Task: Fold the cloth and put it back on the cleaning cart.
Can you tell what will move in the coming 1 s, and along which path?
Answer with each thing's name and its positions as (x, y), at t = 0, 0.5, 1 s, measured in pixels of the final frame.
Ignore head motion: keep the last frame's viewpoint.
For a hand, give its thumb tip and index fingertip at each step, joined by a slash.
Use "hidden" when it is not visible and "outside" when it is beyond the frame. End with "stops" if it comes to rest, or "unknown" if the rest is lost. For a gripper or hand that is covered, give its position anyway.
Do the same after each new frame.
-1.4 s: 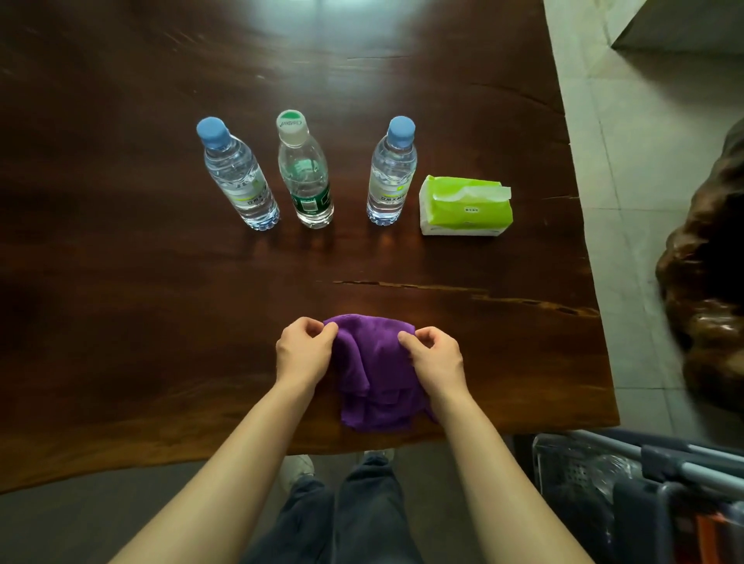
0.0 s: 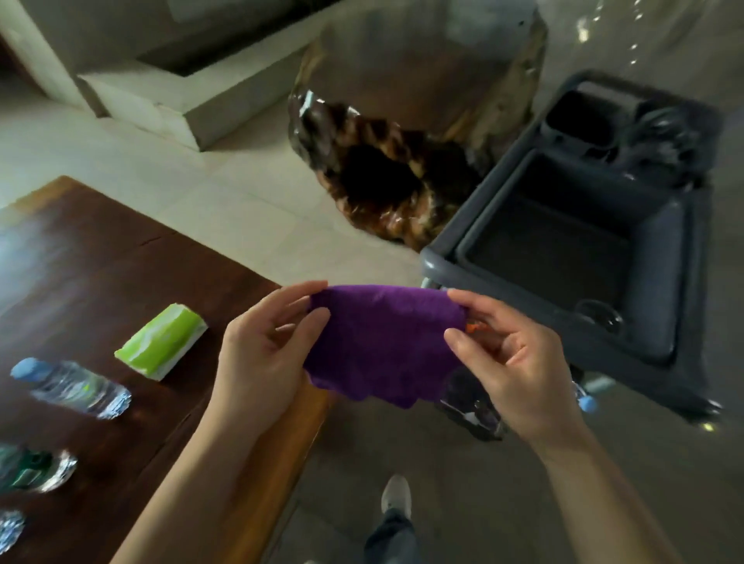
purple cloth: (385, 342) (607, 289) (572, 332)
left hand: (319, 311)/(326, 282) (539, 233)/(570, 212) (525, 296)/(544, 274)
right hand: (449, 334)/(448, 291) (703, 300)/(718, 259) (632, 347)/(640, 319)

